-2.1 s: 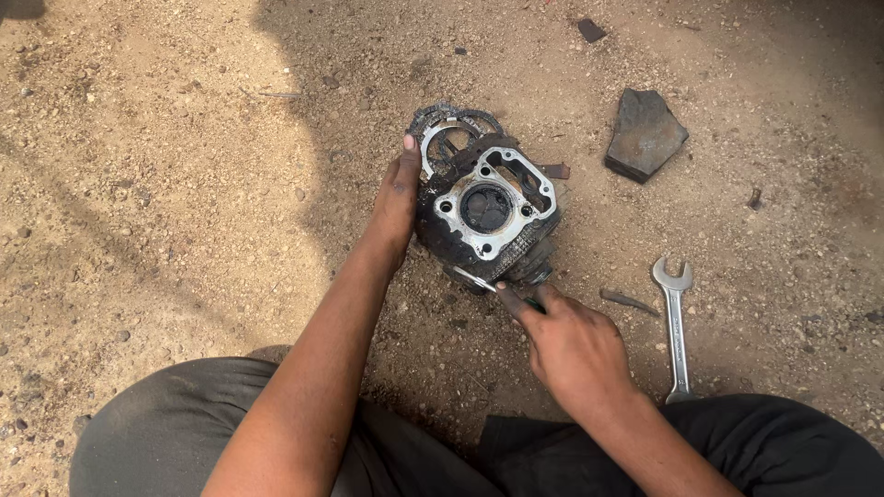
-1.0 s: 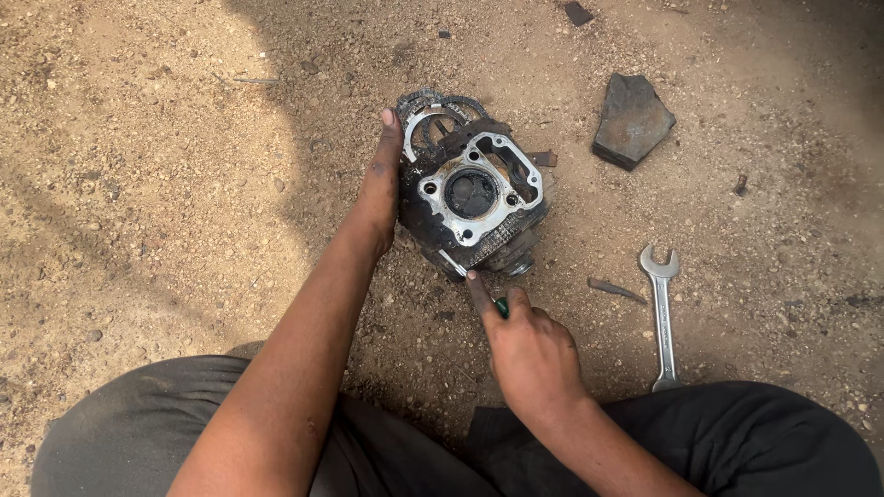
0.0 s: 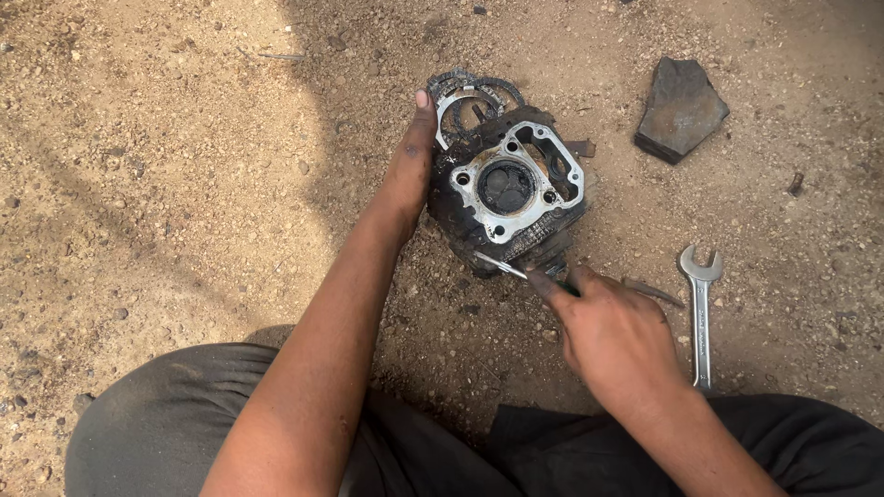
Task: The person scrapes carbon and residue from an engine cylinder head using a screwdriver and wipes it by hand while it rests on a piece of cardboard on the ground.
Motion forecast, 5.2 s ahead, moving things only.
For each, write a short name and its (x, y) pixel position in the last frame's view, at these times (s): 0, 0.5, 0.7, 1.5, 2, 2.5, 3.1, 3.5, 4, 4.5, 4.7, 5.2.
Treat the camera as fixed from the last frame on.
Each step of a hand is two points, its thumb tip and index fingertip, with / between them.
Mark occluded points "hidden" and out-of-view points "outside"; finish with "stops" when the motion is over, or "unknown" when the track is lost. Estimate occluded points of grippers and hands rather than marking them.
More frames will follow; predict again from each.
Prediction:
green-handled screwdriver: (533, 280) (508, 270) (517, 277) (522, 284) (514, 275) (506, 284) (496, 298) (492, 305) (527, 265) (505, 259) (481, 233) (513, 265)
left hand: (419, 97)/(432, 110) (446, 107)/(429, 125) (443, 104)/(425, 122) (444, 105)/(424, 125) (443, 107)/(423, 125) (443, 111)/(432, 124) (436, 105)/(422, 120) (428, 102)/(430, 116) (413, 100)/(433, 108) (418, 98)/(432, 109) (421, 104)/(455, 115) (438, 106)/(432, 120)
right hand: (592, 311)/(537, 271) (538, 311)/(509, 255) (549, 323)/(513, 259) (552, 333)/(513, 265) (556, 321)/(508, 262) (529, 318)/(497, 276) (505, 316)/(500, 307) (491, 315)/(483, 330) (567, 310)/(527, 252) (539, 304)/(504, 242) (514, 283)/(480, 223) (541, 317)/(508, 253)

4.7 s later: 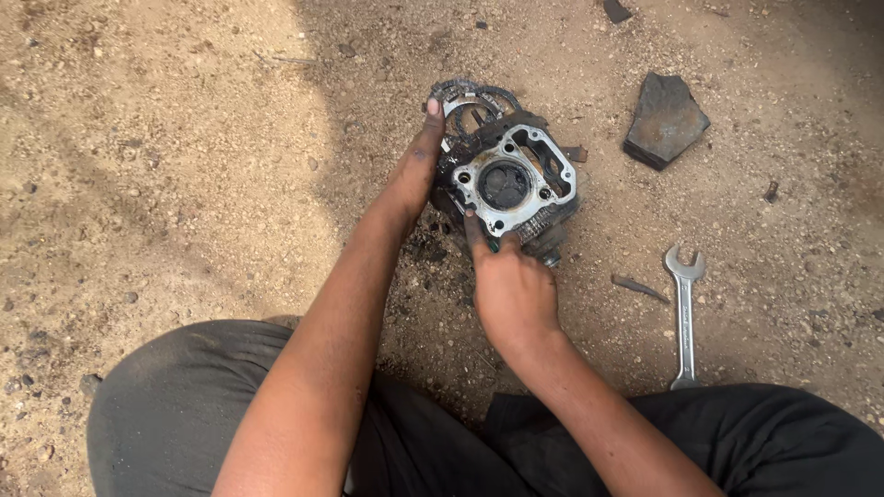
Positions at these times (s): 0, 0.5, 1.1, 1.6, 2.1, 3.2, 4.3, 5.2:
engine cylinder head: (506, 186) (511, 189) (516, 194) (506, 193) (506, 193) (620, 281) (560, 294) (515, 187)
green-handled screwdriver: (479, 226) (509, 255) (519, 265) (504, 255) (572, 216) (689, 329) (644, 328) (608, 132)
flattened cardboard sheet: hidden hidden (775, 423) (783, 458) outside (398, 66) (461, 281) (454, 212)
left hand: (428, 103)/(456, 117) (443, 106)/(435, 122) (445, 94)/(445, 113) outside/(738, 482) outside (387, 169)/(394, 123) (440, 244)/(422, 225) (446, 149)/(442, 178)
right hand: (509, 273)/(478, 217) (535, 304)/(505, 244) (544, 308)/(514, 253) (516, 297)/(502, 243) (568, 227)/(590, 229) (658, 311)/(653, 312) (617, 314)/(606, 319) (575, 155)/(593, 157)

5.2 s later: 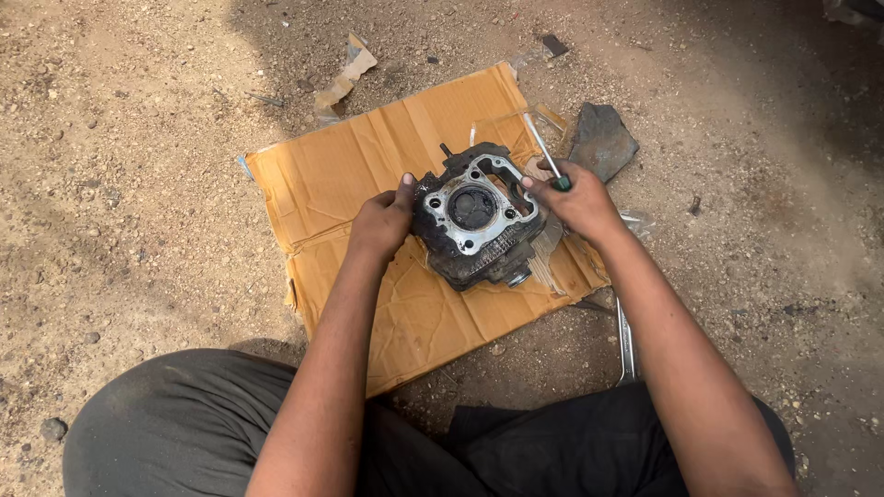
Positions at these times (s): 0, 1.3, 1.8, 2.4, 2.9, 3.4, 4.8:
engine cylinder head: (475, 215) (481, 198) (464, 200) stops
green-handled screwdriver: (551, 163) (583, 161) (542, 267) (509, 273) (522, 280) (605, 153) (612, 160)
left hand: (411, 185)/(409, 210) (431, 204)/(427, 237) (419, 174)/(381, 167) (421, 174)/(388, 168) stops
right hand: (525, 184)/(541, 185) (550, 168)/(559, 141) (546, 294)/(539, 254) (517, 301)/(505, 271) (529, 316)/(511, 250) (632, 150)/(649, 144) (710, 107)/(656, 142)

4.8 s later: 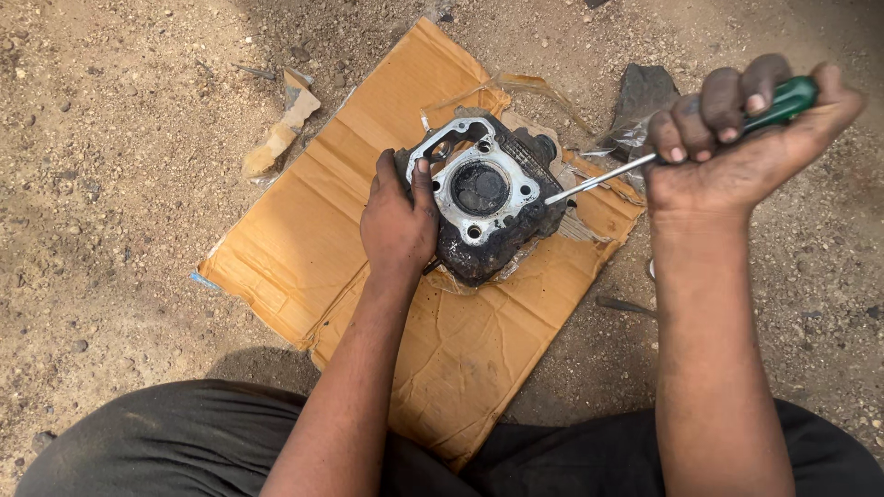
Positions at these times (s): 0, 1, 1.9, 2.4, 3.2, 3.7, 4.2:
green-handled screwdriver: (670, 153) (606, 185) (575, 205) (618, 176) (597, 194) (627, 168) (581, 186)
right hand: (825, 88)/(736, 134) (749, 111)/(674, 163) (687, 126)/(635, 166) (757, 108)/(682, 156) (711, 126)/(651, 165) (761, 102)/(683, 152) (691, 112)/(644, 157)

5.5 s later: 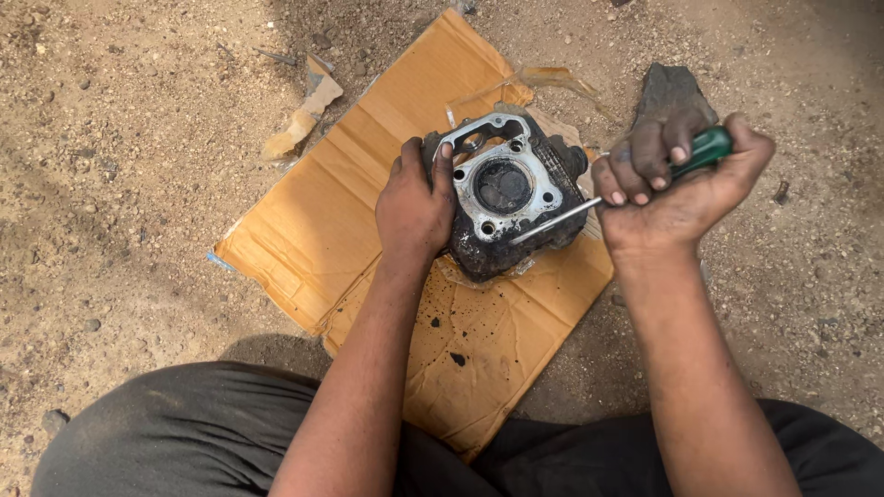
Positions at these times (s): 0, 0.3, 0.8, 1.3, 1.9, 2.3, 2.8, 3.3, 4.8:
green-handled screwdriver: (617, 192) (617, 193) (578, 211) (615, 182) (547, 207) (619, 164) (520, 293) (494, 321) (490, 331)
left hand: (443, 142)/(419, 138) (443, 142)/(420, 139) (447, 139)/(423, 139) (440, 140)/(420, 144) (447, 140)/(426, 144) (428, 139)/(435, 137) (434, 133)/(431, 131) (423, 128)/(436, 138) (412, 145)/(427, 134)
right hand: (743, 117)/(672, 166) (756, 115)/(677, 168) (707, 124)/(633, 180) (762, 112)/(685, 154) (659, 139)/(605, 172) (715, 119)/(692, 103) (507, 340)/(516, 312) (485, 354)/(491, 324) (480, 362)/(485, 331)

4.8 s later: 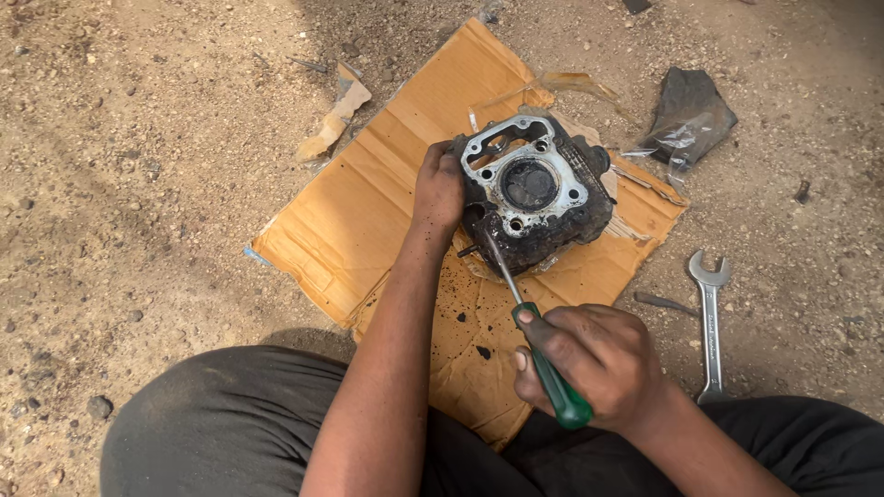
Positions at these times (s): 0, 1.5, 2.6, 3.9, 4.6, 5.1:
green-handled screwdriver: (528, 318) (527, 277) (493, 251) (488, 227) (514, 237) (727, 222)
left hand: (445, 154)/(458, 144) (446, 157)/(466, 149) (433, 156)/(465, 150) (431, 157)/(470, 148) (428, 154)/(467, 144) (461, 138)/(477, 145)
right hand: (518, 346)/(523, 318) (526, 308)/(527, 279) (496, 283)/(497, 259) (480, 254)/(483, 231) (501, 256)/(511, 239) (784, 195)/(771, 221)

